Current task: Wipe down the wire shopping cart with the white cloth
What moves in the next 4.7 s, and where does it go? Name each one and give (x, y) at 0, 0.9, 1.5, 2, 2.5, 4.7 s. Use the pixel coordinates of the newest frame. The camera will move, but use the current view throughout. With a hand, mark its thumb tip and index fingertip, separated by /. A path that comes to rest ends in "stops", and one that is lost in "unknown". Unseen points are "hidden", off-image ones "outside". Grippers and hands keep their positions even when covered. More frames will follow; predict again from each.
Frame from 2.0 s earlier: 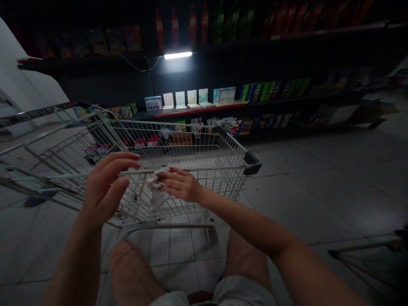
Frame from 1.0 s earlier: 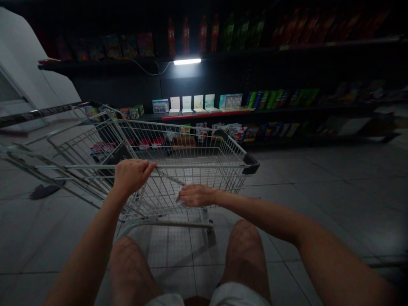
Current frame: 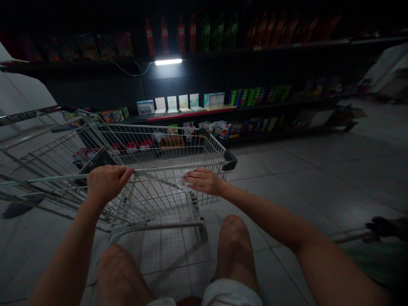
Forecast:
wire shopping cart: (131, 172) (136, 166) (139, 165) (139, 166) (139, 162) (126, 171)
white cloth: (183, 180) (208, 167) (226, 158) (236, 164) (227, 176) (235, 169)
left hand: (133, 170)/(121, 180) (198, 162)/(186, 168) (198, 161)/(185, 168) (198, 162)/(183, 169) (198, 162)/(183, 169) (184, 170)/(171, 176)
right hand: (191, 189)/(188, 190) (210, 177)/(205, 169) (219, 163)/(226, 156) (232, 167)/(235, 162) (227, 173)/(228, 169) (220, 179)/(223, 167)

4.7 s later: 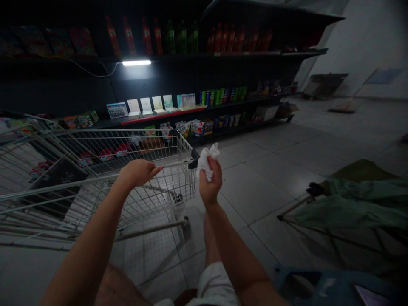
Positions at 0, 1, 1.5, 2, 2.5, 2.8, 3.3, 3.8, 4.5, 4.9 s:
wire shopping cart: (99, 178) (91, 185) (93, 188) (90, 189) (91, 183) (98, 179) (109, 169) (116, 164) stops
white cloth: (208, 161) (177, 169) (168, 165) (170, 162) (167, 170) (165, 161) (158, 191) (163, 180) (180, 176) (161, 192)
left hand: (163, 168)/(151, 177) (134, 188)/(116, 198) (185, 191)/(171, 191) (179, 204)/(163, 206) (160, 219)/(143, 222) (147, 220)/(130, 220) (146, 199)/(142, 198) (139, 191)/(133, 195) (136, 191)/(129, 197) (137, 191)/(130, 197)
right hand: (197, 173)/(197, 161) (169, 163)/(168, 167) (171, 166)/(164, 168) (171, 160)/(165, 161) (168, 167)/(162, 168) (167, 158)/(163, 159) (159, 200)/(152, 190) (159, 184)/(160, 171) (181, 181)/(175, 174) (157, 199)/(162, 183)

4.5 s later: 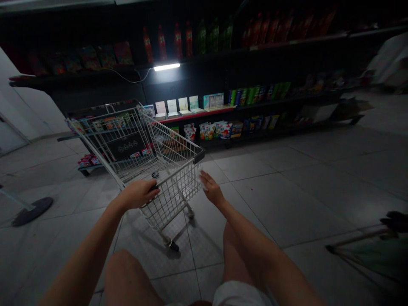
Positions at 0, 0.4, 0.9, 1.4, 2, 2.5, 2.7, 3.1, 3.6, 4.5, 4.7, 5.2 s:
wire shopping cart: (147, 162) (145, 160) (144, 161) (142, 161) (139, 164) (138, 164) (138, 164) (137, 167) (135, 166) (137, 162) stops
white cloth: (202, 179) (182, 193) (206, 183) (183, 205) (164, 231) (179, 215) (184, 209) (159, 244) (160, 180) (206, 145) (193, 157) (201, 163)
left hand: (159, 190)/(153, 194) (160, 190)/(154, 194) (161, 191)/(154, 196) (161, 191)/(156, 194) (158, 192)/(153, 197) (159, 194)/(153, 198) (161, 192)/(157, 195) (154, 181)/(155, 192) (129, 170)/(142, 161) (167, 198)/(158, 193) (180, 187)/(168, 185) (174, 184)/(167, 187)
right hand: (203, 185)/(198, 176) (177, 199)/(183, 185) (206, 191)/(202, 180) (179, 220)/(179, 203) (163, 246)/(161, 226) unknown

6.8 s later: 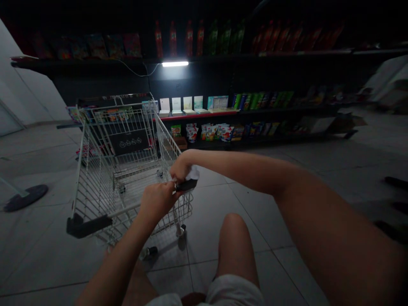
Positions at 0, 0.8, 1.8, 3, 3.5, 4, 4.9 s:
wire shopping cart: (126, 170) (127, 169) (133, 168) (131, 169) (125, 168) (115, 171) (146, 165)
white cloth: (192, 173) (195, 157) (187, 209) (188, 228) (163, 158) (158, 163) (165, 190)
left hand: (181, 192)/(171, 191) (182, 195)/(172, 186) (187, 189)/(178, 193) (187, 196)/(174, 194) (177, 207)/(165, 203) (165, 221)/(149, 219) (161, 194)/(153, 206)
right hand: (172, 174)/(174, 174) (193, 161)/(183, 156) (189, 212)/(183, 208) (189, 219)/(186, 212) (171, 161)/(162, 161) (164, 162)/(157, 165) (164, 210)/(161, 195)

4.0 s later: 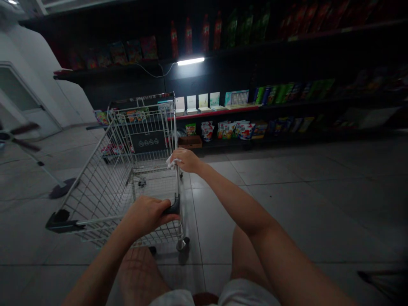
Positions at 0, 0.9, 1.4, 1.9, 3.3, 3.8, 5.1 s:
wire shopping cart: (133, 168) (160, 163) (179, 160) (188, 160) (188, 159) (188, 159) (190, 155)
white cloth: (172, 162) (178, 188) (188, 178) (167, 203) (190, 190) (193, 206) (215, 172)
left hand: (177, 217)/(162, 214) (173, 192)/(166, 203) (171, 191)/(162, 200) (166, 191)/(157, 198) (166, 187)/(158, 195) (166, 187)/(158, 195) (169, 185)/(160, 193)
right hand: (177, 160)/(171, 164) (177, 207)/(174, 192) (180, 191)/(185, 173) (159, 223)/(155, 209) (189, 195)/(186, 187) (191, 208)/(186, 205) (212, 175)/(215, 167)

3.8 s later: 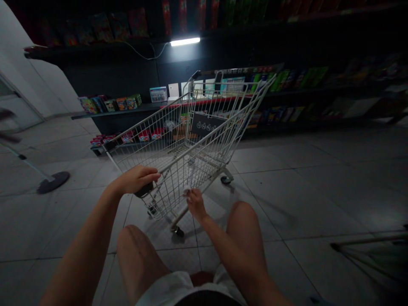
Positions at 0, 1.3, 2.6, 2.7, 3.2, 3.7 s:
white cloth: (188, 194) (210, 160) (198, 164) (197, 158) (187, 161) (196, 152)
left hand: (161, 176)/(153, 184) (165, 174)/(155, 182) (165, 174)/(157, 184) (164, 172)/(158, 183) (185, 150)/(176, 159) (177, 154)/(170, 156)
right hand: (186, 196)/(181, 194) (207, 163)/(211, 155) (193, 166)/(193, 159) (189, 165)/(190, 158) (178, 173)/(176, 166) (190, 164)/(191, 156)

